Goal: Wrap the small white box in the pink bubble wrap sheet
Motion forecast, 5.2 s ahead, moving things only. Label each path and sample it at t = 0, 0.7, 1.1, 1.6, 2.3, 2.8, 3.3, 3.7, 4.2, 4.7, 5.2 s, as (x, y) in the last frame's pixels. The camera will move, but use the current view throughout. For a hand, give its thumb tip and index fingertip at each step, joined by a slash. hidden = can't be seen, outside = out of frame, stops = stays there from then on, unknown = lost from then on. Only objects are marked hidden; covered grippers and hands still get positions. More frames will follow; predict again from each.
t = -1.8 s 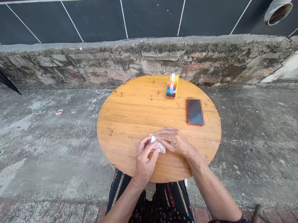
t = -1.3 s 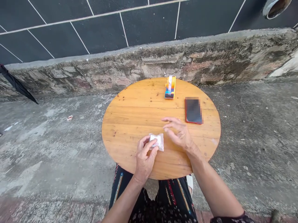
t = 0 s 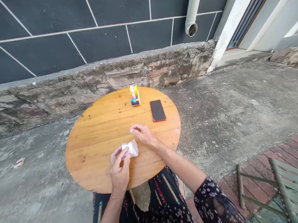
small white box: (129, 149) (129, 148) (128, 149) (125, 150) (124, 152) (125, 152) (125, 152) (126, 152) (126, 157) (121, 155) (122, 159)
pink bubble wrap sheet: (131, 149) (131, 148) (130, 149) (127, 150) (126, 153) (126, 153) (126, 152) (126, 151) (128, 154) (124, 150) (124, 150)
left hand: (129, 154)/(128, 148) (136, 151)/(119, 141) (130, 155)/(118, 141) (126, 158)/(111, 144) (125, 155)/(118, 145) (129, 154)/(121, 147) (130, 154)/(121, 146) (129, 156)/(121, 147) (128, 165)/(120, 150) (127, 161)/(114, 153) (127, 161)/(112, 151)
right hand: (132, 129)/(131, 132) (135, 128)/(134, 128) (135, 128)/(134, 128) (135, 128)/(134, 128) (127, 144)/(127, 141) (126, 147)/(126, 145) (125, 142)/(126, 145) (127, 137)/(128, 140) (128, 134)/(130, 137) (130, 128)/(131, 131) (126, 125)/(129, 129)

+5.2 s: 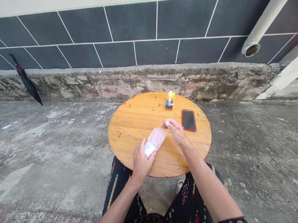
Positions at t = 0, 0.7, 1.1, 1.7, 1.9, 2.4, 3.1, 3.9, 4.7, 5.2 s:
small white box: (149, 149) (147, 149) (148, 144) (149, 144) (148, 144) (148, 144) (153, 141) stops
pink bubble wrap sheet: (155, 142) (151, 142) (149, 137) (151, 139) (152, 139) (153, 137) (154, 133) (148, 133) (151, 142) (151, 146)
clear tape strip: (164, 125) (158, 121) (149, 115) (151, 116) (152, 115) (149, 114) (146, 113) (145, 118) stops
left hand: (152, 153)/(144, 139) (156, 130)/(156, 131) (153, 123)/(152, 125) (151, 123)/(150, 125) (150, 123)/(149, 124) (148, 122)/(146, 124) (147, 121)/(147, 123) (139, 130)/(140, 129) stops
right hand: (165, 123)/(164, 126) (161, 118)/(161, 122) (154, 127)/(156, 128) (155, 126)/(156, 128) (155, 125)/(157, 128) (165, 125)/(165, 129) (155, 127)/(158, 132) (159, 133)/(155, 130) (162, 176)/(155, 171) (156, 172)/(150, 169)

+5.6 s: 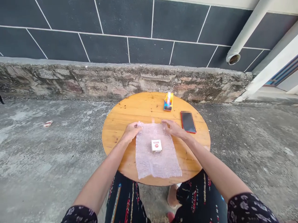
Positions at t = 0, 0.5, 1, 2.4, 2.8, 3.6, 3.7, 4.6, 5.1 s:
clear tape strip: (153, 121) (153, 121) (153, 121) (153, 121) (153, 121) (154, 118) (154, 118) (157, 117) (158, 117)
left hand: (143, 127)/(141, 127) (140, 132)/(142, 131) (141, 130)/(144, 129) (153, 124)/(155, 129) (152, 125)/(152, 129) (153, 125)/(155, 129) stops
right hand: (166, 128)/(161, 122) (167, 130)/(165, 130) (163, 130)/(159, 123) (158, 127)/(156, 127) (159, 131)/(153, 127) (160, 126)/(158, 126) (160, 125)/(158, 126) (161, 123)/(161, 125) (161, 123)/(161, 125)

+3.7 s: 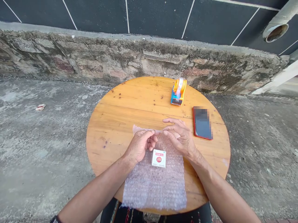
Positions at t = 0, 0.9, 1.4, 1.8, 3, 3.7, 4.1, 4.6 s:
clear tape strip: (159, 132) (163, 131) (164, 131) (165, 128) (161, 133) (162, 133) (165, 130) (166, 129)
right hand: (165, 131)/(163, 132) (168, 129)/(167, 130) (168, 128)/(168, 131) (170, 127)/(168, 131) (166, 133)/(164, 134) (168, 131)/(166, 132) (168, 128)/(169, 131) (169, 126)/(170, 129)

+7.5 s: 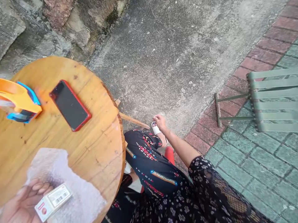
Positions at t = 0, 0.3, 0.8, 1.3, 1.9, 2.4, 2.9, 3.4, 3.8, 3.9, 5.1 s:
pink bubble wrap sheet: hidden hidden hidden (68, 192) (68, 199) (69, 201) (73, 197) (74, 198) (71, 199) (72, 198) (64, 206)
clear tape strip: (116, 126) (116, 126) (116, 126) (116, 126) (116, 126) (116, 126) (116, 126) (116, 126) (116, 126) (116, 126) (97, 129)
right hand: (152, 117)/(152, 116) (141, 118)/(142, 116) (135, 119)/(136, 118) (143, 122)/(143, 121) (143, 127)/(144, 123) (132, 130)/(132, 119) (125, 129)/(126, 121) (126, 132)/(122, 132) (128, 129)/(124, 129) (130, 128)/(126, 129) (110, 129)/(110, 135)

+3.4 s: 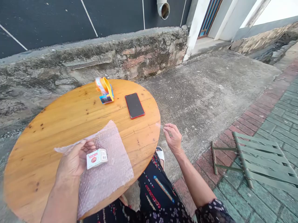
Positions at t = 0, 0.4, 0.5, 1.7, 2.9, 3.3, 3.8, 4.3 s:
pink bubble wrap sheet: (103, 167) (102, 167) (102, 166) (101, 167) (98, 169) (98, 168) (91, 171) (87, 173)
clear tape strip: (158, 125) (158, 125) (158, 125) (156, 120) (131, 120) (95, 128) (92, 134) (91, 135)
left hand: (88, 141)/(89, 141) (88, 141)/(89, 141) (88, 141)/(89, 141) (87, 140)/(91, 140) (88, 142)/(93, 142) (90, 142)/(97, 145) (87, 144)/(94, 149) (83, 144)/(90, 149)
right hand: (165, 130)/(163, 129) (166, 129)/(163, 129) (166, 129)/(163, 129) (163, 123)/(162, 125) (136, 117)/(140, 115) (98, 121)/(100, 119) (89, 132)/(90, 129) (86, 132)/(89, 130)

